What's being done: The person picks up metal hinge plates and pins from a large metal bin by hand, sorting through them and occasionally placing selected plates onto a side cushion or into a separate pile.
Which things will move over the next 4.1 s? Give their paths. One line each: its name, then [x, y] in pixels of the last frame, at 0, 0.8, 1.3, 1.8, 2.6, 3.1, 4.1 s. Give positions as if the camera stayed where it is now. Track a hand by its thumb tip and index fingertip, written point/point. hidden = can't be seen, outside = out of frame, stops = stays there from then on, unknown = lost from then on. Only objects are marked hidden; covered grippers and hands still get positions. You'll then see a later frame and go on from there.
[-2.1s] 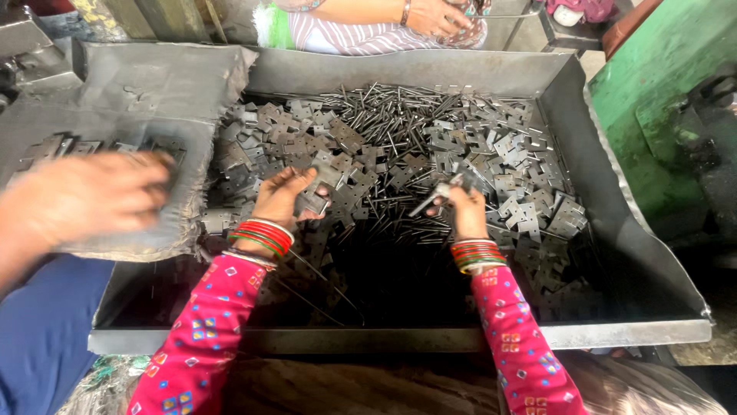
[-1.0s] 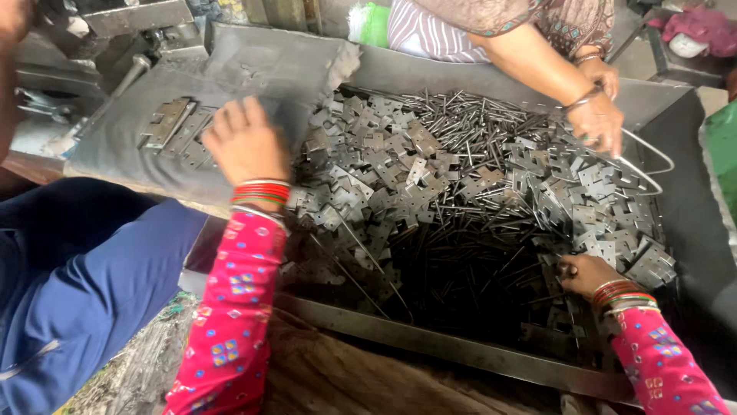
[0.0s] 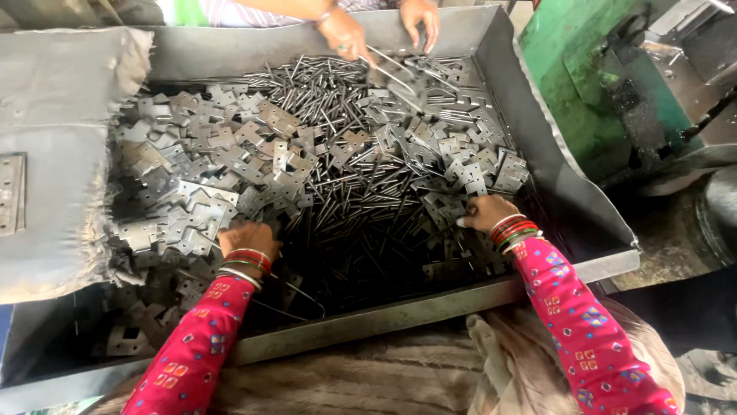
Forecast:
metal hinge plate: hidden [316, 217] [281, 192] [303, 200] [288, 198] [198, 202] outside
metal hinge plate: hidden [445, 206] [520, 180] [405, 216] [291, 200] [205, 203] outside
left hand: [280, 245]/[264, 242] [308, 214]/[311, 212] [272, 178]/[283, 182] [294, 193]/[300, 195] [283, 217]/[275, 193] [45, 159]/outside [290, 213]/[280, 207]
right hand: [463, 224]/[472, 214] [449, 227]/[456, 214] [537, 160]/[514, 166] [405, 228]/[412, 215] [364, 241]/[361, 216] [449, 227]/[464, 216] [384, 218]/[384, 222]

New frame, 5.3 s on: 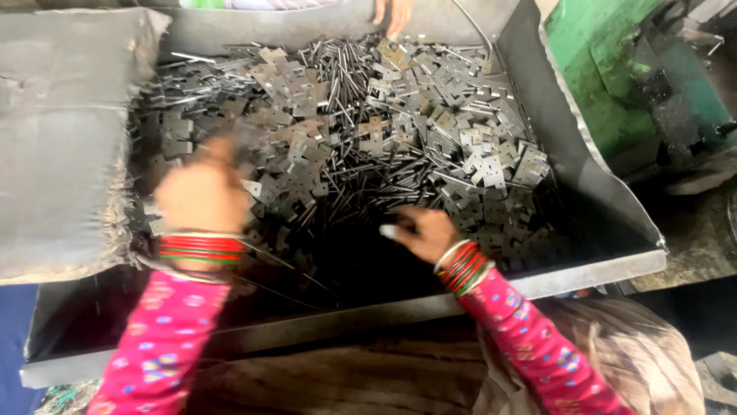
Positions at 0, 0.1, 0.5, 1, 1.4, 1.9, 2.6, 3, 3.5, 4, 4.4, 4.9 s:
metal hinge plate: [240, 144] [111, 122] hidden hidden hidden hidden hidden hidden hidden hidden hidden hidden
metal hinge plate: [242, 146] [115, 124] hidden hidden hidden hidden hidden hidden hidden hidden hidden hidden
metal hinge plate: hidden hidden hidden [488, 165] [366, 227] [448, 194] [365, 222] [159, 107] [8, 163] stops
metal hinge plate: hidden hidden hidden hidden hidden [261, 209] [346, 201] [155, 107] outside stops
metal hinge plate: hidden hidden hidden hidden hidden hidden hidden hidden hidden [452, 204] [338, 258] [348, 230]
left hand: [238, 168]/[226, 153] [108, 170]/[91, 151] [125, 123]/[98, 103] [306, 244]/[306, 245] [295, 244]/[299, 243] [273, 184]/[264, 171] [348, 216]/[344, 205] [147, 145]/[144, 120] [181, 159]/[178, 148] [272, 243]/[273, 236] [268, 240]/[264, 239] [276, 206]/[275, 200]
right hand: [389, 232]/[396, 212] [433, 224]/[441, 203] [456, 221]/[452, 200] [502, 189]/[491, 176] [378, 239]/[375, 222] [453, 171]/[440, 169] [374, 199]/[357, 197] [416, 208]/[427, 187] [428, 211]/[429, 199] [450, 180]/[436, 190] [337, 281]/[356, 261] [344, 245]/[360, 236]

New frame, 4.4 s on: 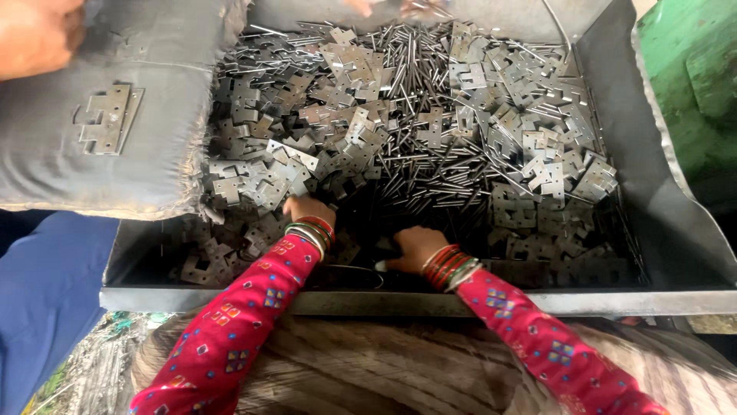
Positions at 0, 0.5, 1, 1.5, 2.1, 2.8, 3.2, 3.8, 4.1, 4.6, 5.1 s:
metal hinge plate: [386, 247] [400, 221] [381, 248] [458, 208] [437, 203] [71, 110] [93, 121] stops
metal hinge plate: hidden [341, 199] [362, 191] [358, 164] [428, 192] [65, 108] [85, 121] stops
metal hinge plate: hidden hidden hidden hidden hidden hidden [493, 207] [416, 221] [402, 240] [464, 230] [270, 104]
metal hinge plate: hidden hidden hidden hidden hidden hidden hidden hidden [355, 188] [377, 188] [265, 102]
left hand: [320, 220]/[316, 218] [336, 187]/[336, 181] [353, 184]/[355, 180] [345, 158]/[348, 153] [404, 207]/[404, 192] [64, 111]/[56, 105] [340, 196]/[332, 191] [357, 244]/[352, 234] [368, 218]/[362, 183] [381, 166]/[386, 166] [262, 130]/[259, 115]
right hand: [383, 268]/[403, 252] [396, 234]/[412, 228] [382, 264]/[398, 254] [430, 223]/[435, 214] [443, 216]/[440, 201] [502, 240]/[504, 213] [511, 199]/[510, 185] [403, 230]/[419, 225] [408, 256]/[412, 244] [459, 216]/[450, 210] [461, 217]/[480, 213]

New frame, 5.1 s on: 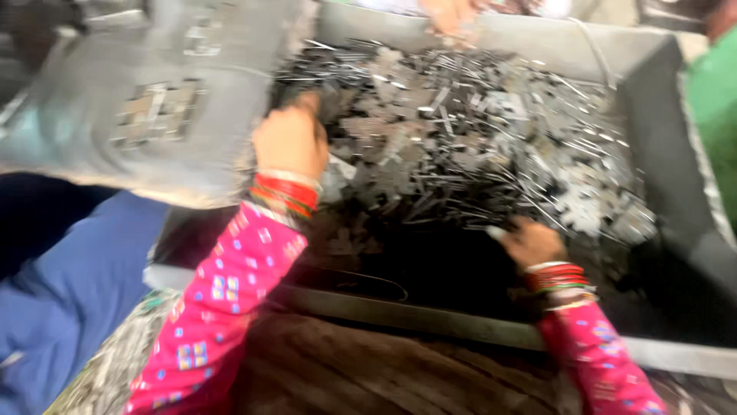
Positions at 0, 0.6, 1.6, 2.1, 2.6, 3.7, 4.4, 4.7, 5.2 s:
metal hinge plate: [322, 106] [188, 109] [188, 109] [188, 109] [188, 109] hidden hidden hidden hidden
metal hinge plate: [317, 104] [177, 108] [177, 108] [177, 108] [177, 108] hidden hidden hidden hidden
metal hinge plate: hidden hidden hidden [363, 164] [409, 210] hidden [180, 120] stops
metal hinge plate: hidden hidden [478, 239] [561, 227] [417, 212] hidden [189, 121] stops
metal hinge plate: hidden hidden hidden hidden hidden hidden [685, 258] [638, 219] [498, 252]
metal hinge plate: hidden hidden hidden hidden hidden hidden hidden [324, 161] [356, 180]
left hand: [311, 130]/[310, 116] [339, 135]/[328, 135] [348, 197]/[343, 190] [364, 136]/[369, 141] [401, 217]/[412, 199] [233, 108]/[231, 79] [334, 182]/[333, 184] [324, 177]/[323, 176] [349, 163]/[342, 158]
right hand: [493, 233]/[513, 231] [527, 251]/[531, 237] [485, 253]/[490, 246] [580, 193]/[559, 199] [452, 251]/[454, 235] [555, 224]/[558, 213] [713, 248]/[686, 241] [609, 227]/[611, 209] [510, 264]/[510, 257]

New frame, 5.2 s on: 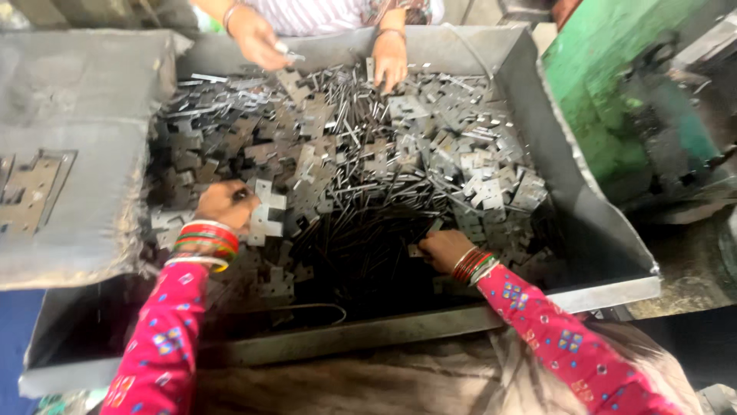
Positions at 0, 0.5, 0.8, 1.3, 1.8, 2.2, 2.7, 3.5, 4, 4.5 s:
metal hinge plate: [419, 249] [445, 235] [373, 252] [239, 151] [36, 184] [36, 184] [36, 184] hidden hidden hidden
metal hinge plate: [266, 212] [307, 207] [362, 246] [234, 152] [22, 187] [22, 187] [22, 187] hidden hidden hidden
metal hinge plate: hidden hidden hidden hidden hidden [413, 254] [468, 199] [473, 187] [477, 181] [459, 224]
metal hinge plate: hidden hidden hidden hidden hidden hidden hidden [316, 227] [331, 232] [344, 236]
left hand: [252, 198]/[245, 194] [299, 191]/[308, 184] [364, 270]/[360, 234] [224, 185]/[221, 167] [140, 156]/[102, 138] [258, 238]/[253, 237] [276, 244]/[265, 237] [316, 238]/[314, 227] [336, 265]/[335, 264] [348, 242]/[347, 225]
right hand: [430, 258]/[429, 251] [436, 215]/[421, 215] [375, 245]/[370, 233] [446, 289]/[428, 269] [443, 284]/[431, 275] [433, 255]/[428, 246] [491, 195]/[487, 192] [416, 218]/[428, 204] [516, 169]/[501, 163] [457, 207]/[442, 205]

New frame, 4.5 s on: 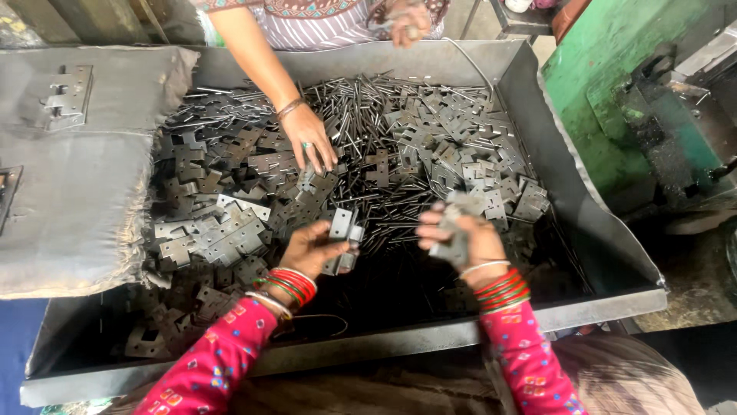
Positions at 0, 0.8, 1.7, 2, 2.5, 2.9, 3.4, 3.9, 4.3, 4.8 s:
metal hinge plate: [456, 228] [293, 205] [35, 193] [35, 193] hidden hidden hidden hidden hidden hidden
metal hinge plate: [342, 241] [285, 203] [22, 195] [22, 195] hidden hidden hidden hidden hidden hidden
metal hinge plate: hidden hidden [447, 238] [545, 177] [502, 201] [479, 213] [365, 250] [216, 231] [28, 207] [28, 207]
metal hinge plate: hidden hidden hidden hidden hidden [274, 229] [357, 254] [197, 232] [17, 207] [17, 207]
left hand: [346, 246]/[345, 229] [279, 203]/[283, 184] [281, 224]/[279, 230] [256, 226]/[253, 212] [265, 236]/[261, 223] [288, 226]/[281, 206] [374, 265]/[364, 242] [60, 165]/[52, 138] [270, 232]/[258, 217] [303, 285]/[304, 268]
right hand: [453, 212]/[439, 210] [433, 245]/[440, 222] [476, 213]/[466, 204] [546, 210]/[529, 191] [404, 261]/[411, 251] [476, 202]/[470, 197] [371, 234]/[356, 235] [490, 228]/[483, 218] [511, 188]/[497, 190] [448, 251]/[458, 239]

